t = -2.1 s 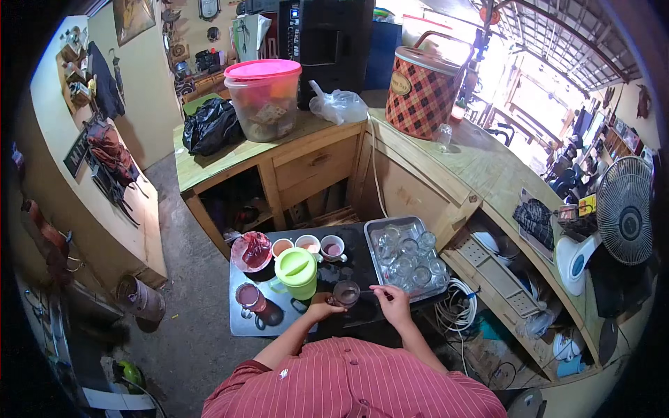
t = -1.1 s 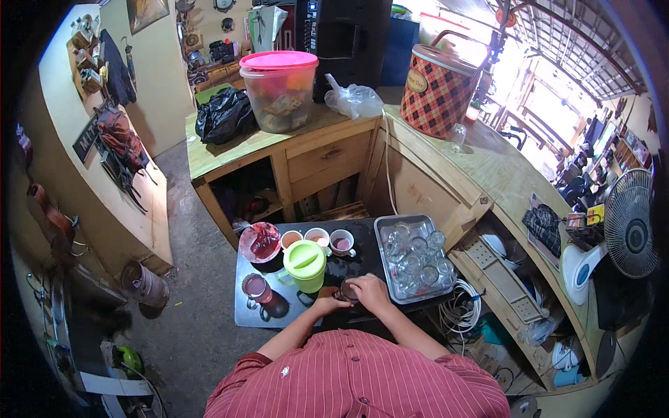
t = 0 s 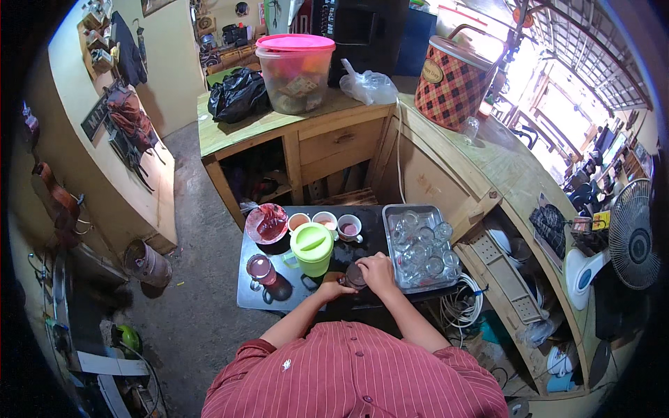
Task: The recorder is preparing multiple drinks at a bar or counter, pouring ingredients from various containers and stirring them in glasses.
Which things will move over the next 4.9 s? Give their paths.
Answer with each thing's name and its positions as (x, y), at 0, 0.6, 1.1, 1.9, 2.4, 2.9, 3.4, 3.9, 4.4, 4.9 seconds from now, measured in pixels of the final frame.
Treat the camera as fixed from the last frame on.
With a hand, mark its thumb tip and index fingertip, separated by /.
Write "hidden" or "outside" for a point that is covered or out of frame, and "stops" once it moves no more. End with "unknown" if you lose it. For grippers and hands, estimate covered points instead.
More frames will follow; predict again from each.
metal spoon: hidden (368, 271) (385, 270) (379, 271) (376, 269) (384, 261) (392, 252) (393, 261) (396, 264) (402, 262)
plastic bag of red syrup: (269, 223) (269, 223) (269, 223) (270, 220) (271, 220) (255, 201) (343, 259) (369, 271) (370, 267) (376, 270)
left hand: (356, 292)/(347, 284) (357, 292)/(349, 284) (356, 292)/(346, 284) (274, 230)/(260, 214) (272, 228)/(262, 218) (252, 196)/(249, 191) (340, 235)/(348, 238) (379, 259)/(372, 260) (381, 253)/(374, 254) (386, 258)/(378, 258)
right hand: (359, 267)/(359, 264) (371, 267)/(370, 266) (402, 276)/(400, 273) (383, 298)/(381, 289) (384, 297)/(379, 289) (393, 279)/(382, 277) (398, 268)/(390, 277) (401, 278)/(394, 290) (403, 281)/(397, 291) (409, 279)/(402, 291)

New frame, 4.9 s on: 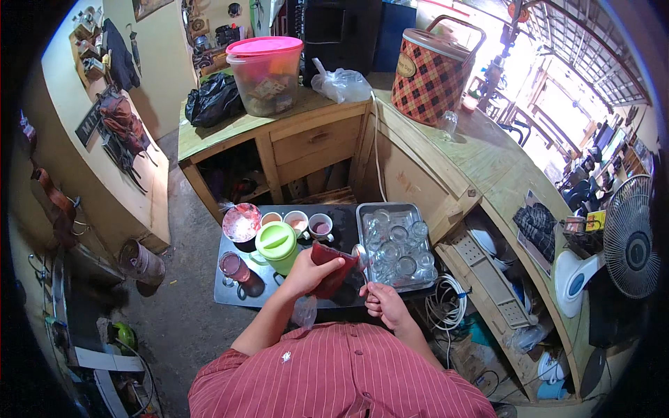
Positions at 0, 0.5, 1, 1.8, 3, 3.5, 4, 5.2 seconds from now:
metal spoon: (363, 264) (364, 265) (364, 264) (367, 265) (356, 276) (350, 283) (351, 290) (348, 292)
plastic bag of red syrup: (331, 272) (329, 270) (330, 271) (331, 270) (241, 221) stops
left hand: (341, 260)/(336, 259) (339, 259)/(334, 258) (341, 260)/(334, 259) (342, 258)/(335, 257) (240, 220)/(238, 211) (249, 237)/(249, 229) (305, 291)/(308, 279) (321, 295)/(316, 270)
right hand: (370, 282)/(363, 294) (372, 281)/(365, 293) (372, 280)/(364, 291) (373, 277)/(367, 288) (363, 289)/(355, 287) (359, 292)/(355, 287) (366, 297)/(361, 292) (360, 300)/(356, 294)

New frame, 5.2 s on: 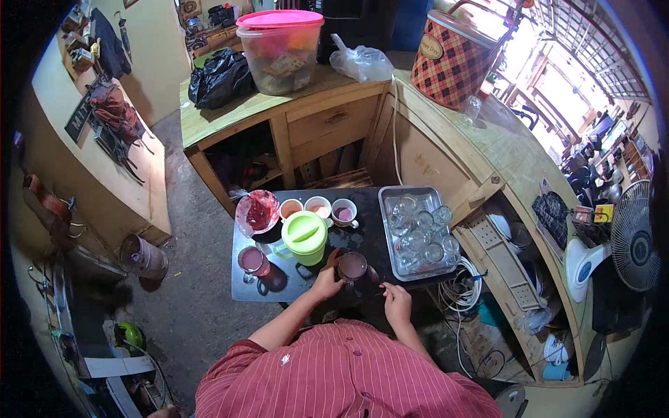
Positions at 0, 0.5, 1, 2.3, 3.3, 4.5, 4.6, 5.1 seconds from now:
glass mug of brown drink: (352, 266) (351, 269) (352, 267) (353, 266) (279, 286) (262, 272) stops
metal spoon: (377, 280) (376, 282) (372, 280) (361, 266) (360, 268) (377, 279) (381, 276) (423, 277)
left hand: (346, 283)/(340, 257) (342, 281)/(333, 252) (347, 280)/(328, 250) (353, 283)/(340, 251) (294, 299)/(272, 275) (284, 303)/(272, 297) (297, 300)/(287, 297) (407, 257)/(403, 248)
right hand: (389, 288)/(385, 282) (388, 291)/(382, 285) (384, 287)/(380, 281) (370, 269)/(367, 266) (365, 276)/(367, 275) (380, 292)/(379, 292) (383, 292)/(381, 291) (417, 295)/(415, 285)

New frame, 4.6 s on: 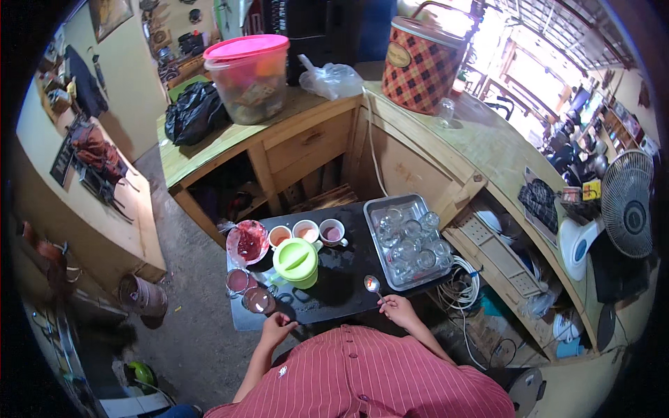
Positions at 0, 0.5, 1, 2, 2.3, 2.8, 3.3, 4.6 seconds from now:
metal spoon: (376, 289) (418, 284) (449, 288) (461, 232) (430, 243) (430, 238) (433, 242) (447, 237)
tall empty clear glass mug: (429, 223) (429, 223) (427, 222) (402, 232) (388, 242) (388, 237) (389, 234) (375, 241)
left hand: (298, 324)/(288, 321) (399, 267)/(394, 259) (432, 238)/(433, 214) (375, 214)/(384, 215) (361, 224)/(369, 222) (352, 219)/(361, 215) (350, 221)/(357, 215) (324, 223)/(337, 218)
right hand: (381, 304)/(379, 303) (414, 302)/(411, 293) (444, 305)/(444, 297) (489, 225)/(489, 221) (451, 226)/(454, 222) (448, 228)/(443, 225) (456, 222)/(444, 230) (454, 240)/(445, 247)

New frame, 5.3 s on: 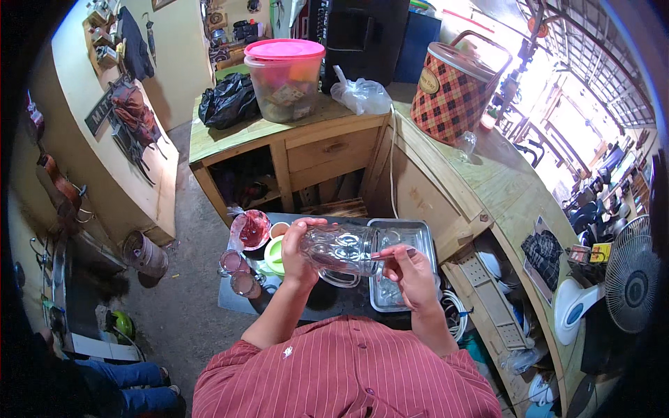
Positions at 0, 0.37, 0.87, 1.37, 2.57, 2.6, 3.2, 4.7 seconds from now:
metal spoon: (378, 257) (371, 255) (339, 267) (340, 270) (326, 279) (335, 275) (353, 301) hidden
tall empty clear glass mug: (341, 250) (330, 251) (314, 262) (302, 275) (302, 279) (304, 280) (326, 302) (324, 287)
left hand: (299, 224)/(314, 222) (292, 225)/(305, 224) (279, 238)/(298, 242) (276, 257)/(295, 257) (277, 264)/(279, 261) (278, 265)/(282, 262) (319, 291)/(333, 297) (255, 228)/(247, 219)
right hand: (405, 242)/(388, 253) (408, 234)/(389, 248) (369, 251)/(356, 268) (374, 244)/(358, 260) (364, 259)/(348, 269) (373, 258)/(358, 269) (329, 316)/(353, 296) (354, 316)/(366, 312)

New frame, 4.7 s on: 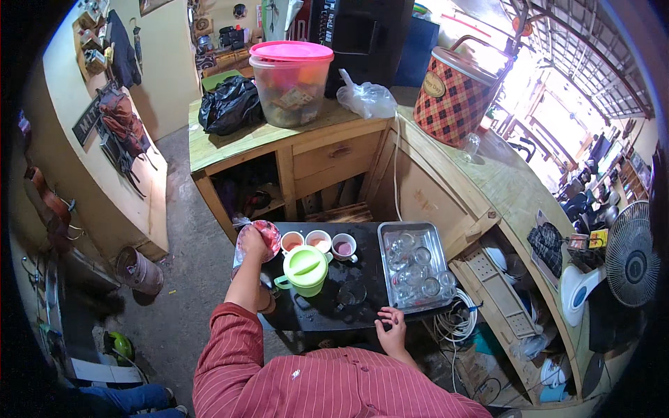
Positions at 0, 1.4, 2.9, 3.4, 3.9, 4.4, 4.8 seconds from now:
metal spoon: hidden (373, 269) (382, 274) (383, 273) (394, 289) (373, 297) (385, 289)
plastic bag of red syrup: (262, 237) (313, 277) (318, 273) (299, 259) (265, 232) (265, 239) (265, 239)
left hand: (262, 238)/(253, 229) (326, 273)/(305, 248) (332, 274)/(311, 253) (312, 259)/(292, 248) (267, 232)/(256, 226) (338, 313)/(330, 304) (350, 308)/(336, 309)
right hand: (376, 321)/(388, 316) (425, 263)/(398, 271) (435, 275)/(405, 282) (438, 273)/(411, 281) (430, 284)/(406, 286) (405, 292)/(382, 294) (417, 286)/(404, 288)

